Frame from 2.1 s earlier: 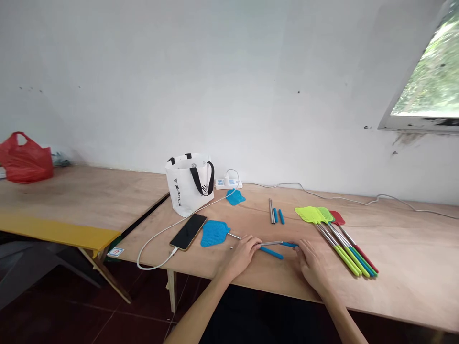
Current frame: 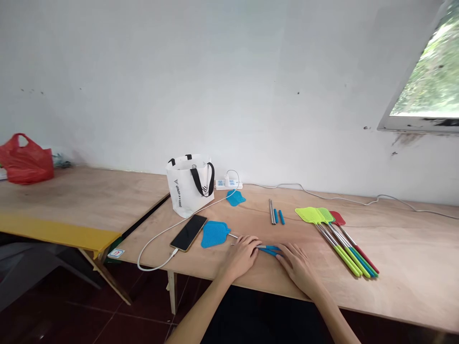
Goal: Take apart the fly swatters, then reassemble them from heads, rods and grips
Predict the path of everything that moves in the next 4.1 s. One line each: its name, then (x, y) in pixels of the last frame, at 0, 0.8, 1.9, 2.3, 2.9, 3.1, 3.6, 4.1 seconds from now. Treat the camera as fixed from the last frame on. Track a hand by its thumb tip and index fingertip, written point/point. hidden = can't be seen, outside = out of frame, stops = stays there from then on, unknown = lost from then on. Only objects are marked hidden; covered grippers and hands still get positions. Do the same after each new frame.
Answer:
blue fly swatter head: (216, 233) (216, 233) (216, 233) (212, 231) (222, 231) (223, 230) (227, 227) (234, 229)
metal rod with blue grip: (257, 246) (258, 240) (261, 239) (263, 240) (256, 247) (258, 249) (274, 253) (277, 255)
left hand: (257, 249)/(264, 246) (255, 247)/(259, 245) (257, 250)/(263, 248) (235, 234)/(238, 226) (227, 242)/(225, 223) (225, 237)/(226, 226) (230, 228)/(224, 229) (238, 222)/(230, 234)
right hand: (278, 256)/(273, 248) (282, 256)/(272, 247) (283, 252)/(279, 242) (281, 253)/(277, 242) (267, 254)/(262, 249) (266, 255)/(261, 253) (270, 252)/(268, 253) (268, 253)/(268, 253)

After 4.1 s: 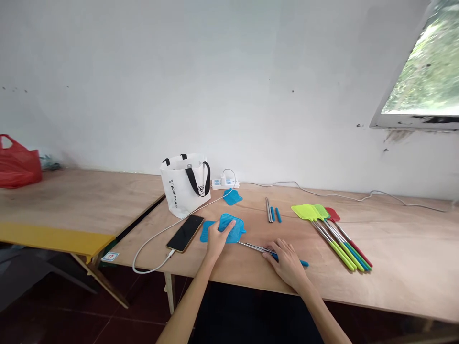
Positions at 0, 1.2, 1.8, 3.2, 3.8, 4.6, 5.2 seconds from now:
blue fly swatter head: (231, 228) (244, 236) stops
metal rod with blue grip: (275, 253) (289, 249) (287, 251) (293, 255) (295, 254) (296, 257) (294, 259)
metal rod with blue grip: (264, 251) (268, 260) stops
left hand: (235, 221)/(227, 233) (247, 228)/(242, 237) (249, 228)/(244, 237) (250, 229)/(248, 235) (248, 228)/(244, 235) (251, 232)/(246, 239) (250, 230)/(245, 232)
right hand: (266, 251)/(265, 252) (277, 247)/(266, 238) (276, 249)/(263, 235) (275, 248)/(265, 236) (277, 247)/(267, 235) (276, 248)/(268, 242) (273, 251)/(266, 246)

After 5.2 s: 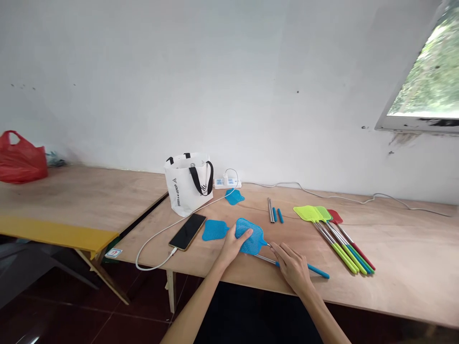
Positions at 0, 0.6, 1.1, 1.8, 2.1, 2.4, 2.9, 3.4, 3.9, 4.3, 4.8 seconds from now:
blue fly swatter head: (250, 236) (252, 237) (252, 238) (253, 238) (252, 238) (256, 241) (251, 237) (254, 240) (239, 230) (241, 239) (242, 244)
metal rod with blue grip: (297, 260) (300, 261) (303, 262) (300, 262) (299, 263) (301, 264) (294, 258) (299, 261) (278, 247) (284, 249) (284, 249)
left hand: (253, 230)/(248, 232) (253, 230)/(248, 232) (252, 230)/(248, 232) (252, 229)/(248, 235) (255, 231)/(246, 240) (258, 234)/(252, 241) (252, 228)/(243, 237) (254, 231)/(246, 240) (234, 224)/(230, 218) (233, 234)/(234, 220) (224, 236)/(226, 226)
right hand: (275, 252)/(268, 246) (277, 251)/(269, 244) (278, 251)/(269, 245) (276, 251)/(269, 244) (279, 252)/(269, 251) (278, 252)/(271, 255) (272, 250)/(268, 249) (279, 253)/(268, 250) (276, 248)/(267, 238) (260, 265)/(258, 263) (265, 254)/(261, 256)

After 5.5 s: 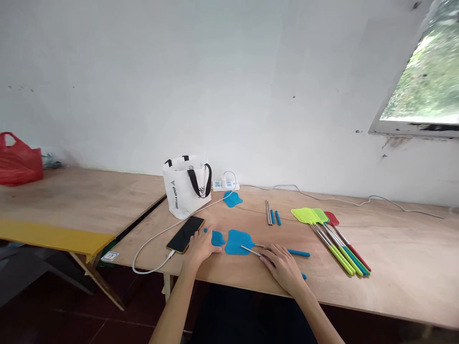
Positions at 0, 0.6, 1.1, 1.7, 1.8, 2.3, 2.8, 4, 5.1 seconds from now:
blue fly swatter head: (214, 238) (214, 240) (223, 223) (247, 234) stops
metal rod with blue grip: (273, 262) (274, 261) (281, 257) (293, 260) (291, 260) (292, 259) (289, 261) (293, 260) (295, 262)
left hand: (218, 249)/(212, 226) (214, 258)/(208, 226) (228, 223)/(226, 226) (248, 228)/(245, 234) (249, 229)/(245, 234) (247, 229)/(242, 235) (252, 241)/(246, 245) (248, 230)/(243, 238) (249, 233)/(243, 241)
right hand: (263, 256)/(256, 250) (264, 255)/(257, 250) (275, 256)/(259, 241) (277, 255)/(264, 242) (279, 256)/(264, 242) (280, 257)/(262, 240) (276, 258)/(258, 245) (284, 257)/(265, 238) (278, 253)/(266, 242)

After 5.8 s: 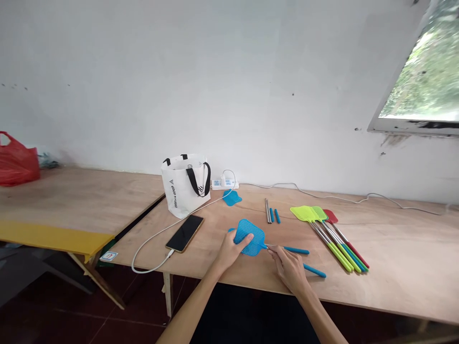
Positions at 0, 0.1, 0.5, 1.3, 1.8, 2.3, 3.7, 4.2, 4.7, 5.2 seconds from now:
blue fly swatter head: (250, 237) (249, 237) (240, 235) (241, 245) (242, 247) (240, 246) (233, 239) stops
metal rod with blue grip: (295, 261) (294, 261) (285, 258) (290, 260) (292, 261) (288, 259) (272, 244) stops
left hand: (253, 235)/(243, 246) (251, 235)/(241, 245) (246, 236)/(241, 239) (248, 232)/(240, 242) (251, 233)/(247, 239) (246, 232)/(244, 237) (234, 235)/(236, 227) stops
right hand: (272, 252)/(265, 248) (271, 252)/(264, 248) (268, 253)/(261, 248) (271, 255)/(263, 253) (272, 257)/(267, 259) (267, 253)/(261, 253) (282, 248)/(277, 239) stops

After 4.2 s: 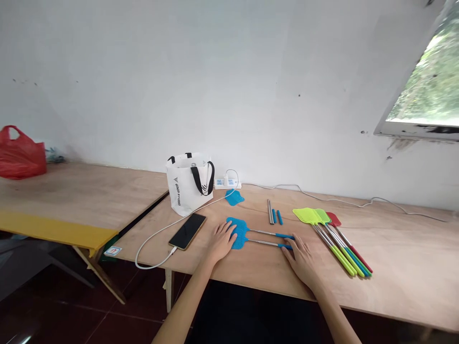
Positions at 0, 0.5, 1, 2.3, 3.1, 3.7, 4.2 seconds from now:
metal rod with blue grip: (274, 234) (274, 234) (274, 234) (274, 234) (272, 240) (274, 240) (275, 247)
right hand: (285, 249)/(284, 241) (284, 249)/(284, 241) (285, 249)/(283, 241) (284, 249)/(283, 241) (284, 248)/(283, 245) (292, 247)/(284, 239) (282, 251)/(280, 253)

